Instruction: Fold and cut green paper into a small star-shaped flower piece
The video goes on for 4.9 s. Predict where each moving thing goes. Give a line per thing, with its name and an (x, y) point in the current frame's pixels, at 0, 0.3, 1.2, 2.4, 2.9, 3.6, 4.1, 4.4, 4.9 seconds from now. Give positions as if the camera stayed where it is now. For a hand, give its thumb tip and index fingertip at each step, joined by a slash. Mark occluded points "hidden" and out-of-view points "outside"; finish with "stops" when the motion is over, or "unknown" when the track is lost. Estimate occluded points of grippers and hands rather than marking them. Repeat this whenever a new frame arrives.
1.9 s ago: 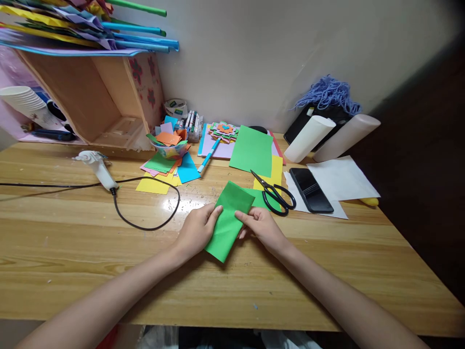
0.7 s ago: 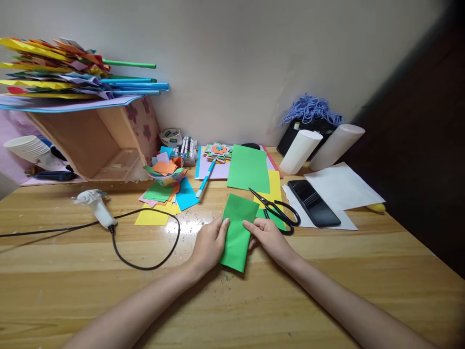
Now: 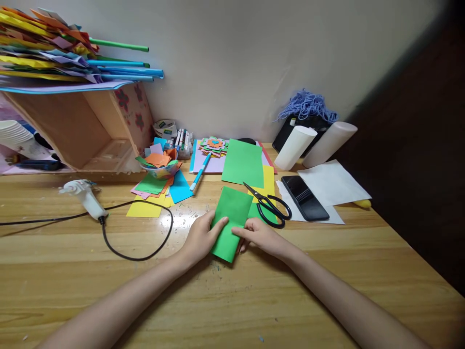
folded green paper: (230, 224) (232, 222) (229, 219) (227, 218) stops
left hand: (238, 221)/(238, 223) (237, 221)/(237, 221) (234, 218)/(236, 218) (232, 217)/(231, 221) stops
right hand: (242, 232)/(244, 248) (243, 225)/(246, 250) (240, 229)/(246, 242) (237, 238)/(246, 245) (237, 236)/(246, 246) (236, 243)/(240, 244) (236, 248)/(242, 248) (239, 236)/(244, 248) (236, 248)/(237, 247)

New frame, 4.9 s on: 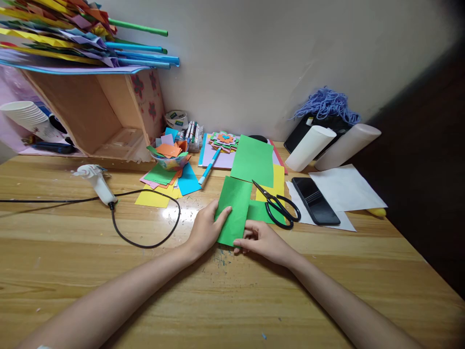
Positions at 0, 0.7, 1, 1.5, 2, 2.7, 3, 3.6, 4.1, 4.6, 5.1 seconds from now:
folded green paper: (234, 211) (235, 212) (235, 214) (242, 220) (254, 201) (251, 200) (246, 202) (244, 201) (248, 206) (239, 199) (247, 208)
left hand: (241, 210)/(239, 214) (241, 211)/(241, 212) (241, 212)/(241, 214) (248, 218)/(249, 219) (254, 224)/(247, 210) (248, 217)/(244, 216) (247, 216)/(240, 211) (251, 219)/(244, 227) (253, 224)/(247, 234) (248, 217)/(243, 227) (251, 227)/(247, 230)
right hand: (244, 244)/(244, 242) (244, 243)/(244, 244) (245, 235)/(246, 245) (247, 235)/(252, 253) (257, 215)/(255, 236) (267, 211)/(267, 228) (266, 212)/(265, 217) (263, 219)/(261, 217) (251, 228)/(252, 232) (272, 208)/(274, 212) (270, 219)/(268, 216)

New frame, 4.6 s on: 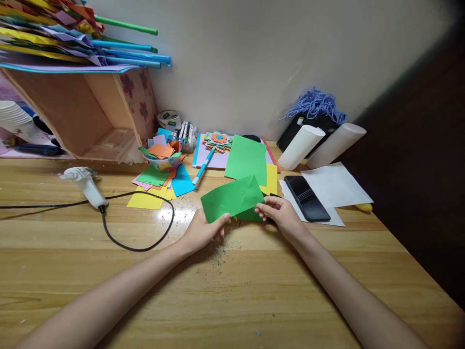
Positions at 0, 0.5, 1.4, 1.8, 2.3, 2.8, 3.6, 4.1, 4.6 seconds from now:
folded green paper: (232, 199) (240, 208) (243, 200) (245, 200) (239, 208) (228, 217) (211, 225) stops
left hand: (242, 216)/(236, 226) (245, 227)/(240, 229) (230, 213)/(227, 219) (221, 199)/(217, 185) (225, 216)/(238, 206) (207, 228)/(225, 220) (208, 256)/(218, 245) (205, 225)/(198, 223) (206, 222)/(199, 216)
right hand: (265, 207)/(267, 211) (263, 218)/(262, 215) (262, 212)/(265, 217) (264, 211)/(266, 214) (260, 217)/(257, 206) (261, 260)/(247, 226) (247, 238)/(245, 239) (238, 222)/(241, 206) (240, 223)/(237, 206)

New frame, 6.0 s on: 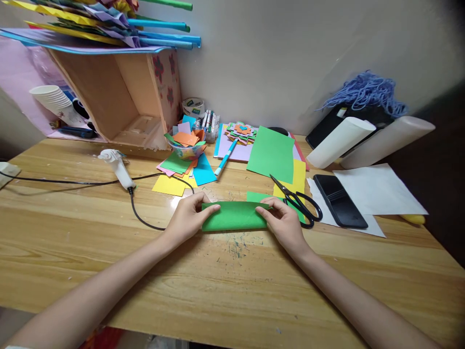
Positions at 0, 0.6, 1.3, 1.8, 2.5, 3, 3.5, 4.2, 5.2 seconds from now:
folded green paper: (234, 216) (233, 217) (231, 229) (231, 234) (236, 235) (236, 234) (237, 233) (242, 221) (242, 219)
left hand: (229, 209)/(218, 215) (229, 209)/(226, 213) (235, 225)/(231, 226) (245, 218)/(241, 225) (248, 221)/(238, 229) (249, 221)/(238, 229) (251, 221)/(238, 228) (247, 214)/(238, 226) (244, 212)/(238, 224)
right hand: (269, 209)/(275, 215) (267, 210)/(270, 213) (265, 212)/(265, 214) (263, 215)/(262, 217) (265, 212)/(266, 217) (264, 213)/(265, 218) (264, 213)/(266, 218) (263, 217)/(261, 211) (262, 218)/(264, 224)

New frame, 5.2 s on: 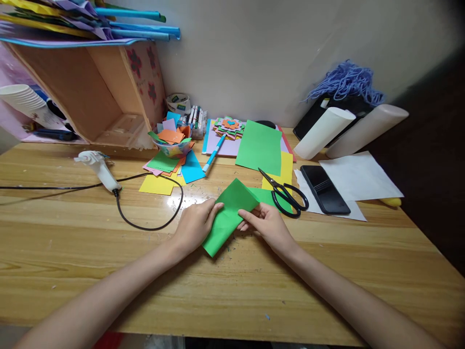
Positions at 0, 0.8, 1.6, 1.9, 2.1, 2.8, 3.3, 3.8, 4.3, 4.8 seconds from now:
folded green paper: (230, 215) (230, 215) (230, 216) (231, 215) (232, 214) (232, 205) (235, 208) (244, 196) (234, 194) (241, 197)
left hand: (231, 208)/(226, 220) (232, 207)/(227, 219) (233, 207)/(228, 224) (235, 206)/(233, 221) (240, 213)/(241, 215) (234, 208)/(236, 208) (237, 211)/(235, 213) (250, 220)/(246, 219) (243, 213)/(236, 227) (248, 219)/(245, 225)
right hand: (248, 213)/(251, 218) (259, 203)/(262, 218) (242, 219)/(246, 225) (245, 217)/(251, 226) (247, 215)/(248, 225) (239, 231)/(236, 232) (243, 225)/(243, 235) (252, 210)/(246, 233) (265, 196)/(261, 219) (247, 219)/(247, 231)

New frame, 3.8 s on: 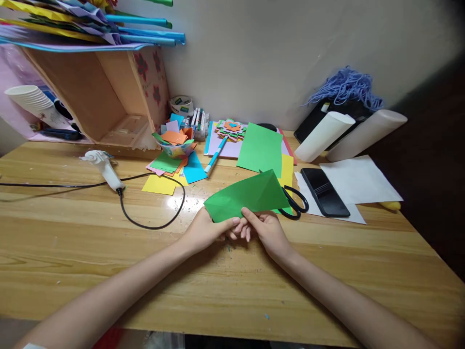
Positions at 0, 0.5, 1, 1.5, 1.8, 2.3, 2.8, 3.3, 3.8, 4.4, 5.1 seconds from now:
folded green paper: (246, 197) (235, 194) (242, 197) (233, 192) (233, 194) (234, 196) (236, 196) (241, 191) (237, 200) (235, 200) (228, 194)
left hand: (252, 220)/(247, 219) (244, 214)/(237, 226) (249, 219)/(246, 225) (240, 214)/(235, 217) (238, 215)/(233, 215) (243, 217)/(240, 223) (226, 206)/(221, 214) (208, 181)/(207, 180) (229, 207)/(231, 190) (227, 202)/(218, 176) (231, 202)/(225, 202)
right hand: (253, 210)/(247, 233) (266, 197)/(262, 219) (248, 219)/(248, 231) (272, 198)/(272, 205) (278, 193)/(273, 192) (256, 213)/(259, 220) (255, 212)/(256, 223) (260, 207)/(263, 216) (260, 212)/(258, 211) (266, 203)/(262, 203) (270, 203)/(267, 188)

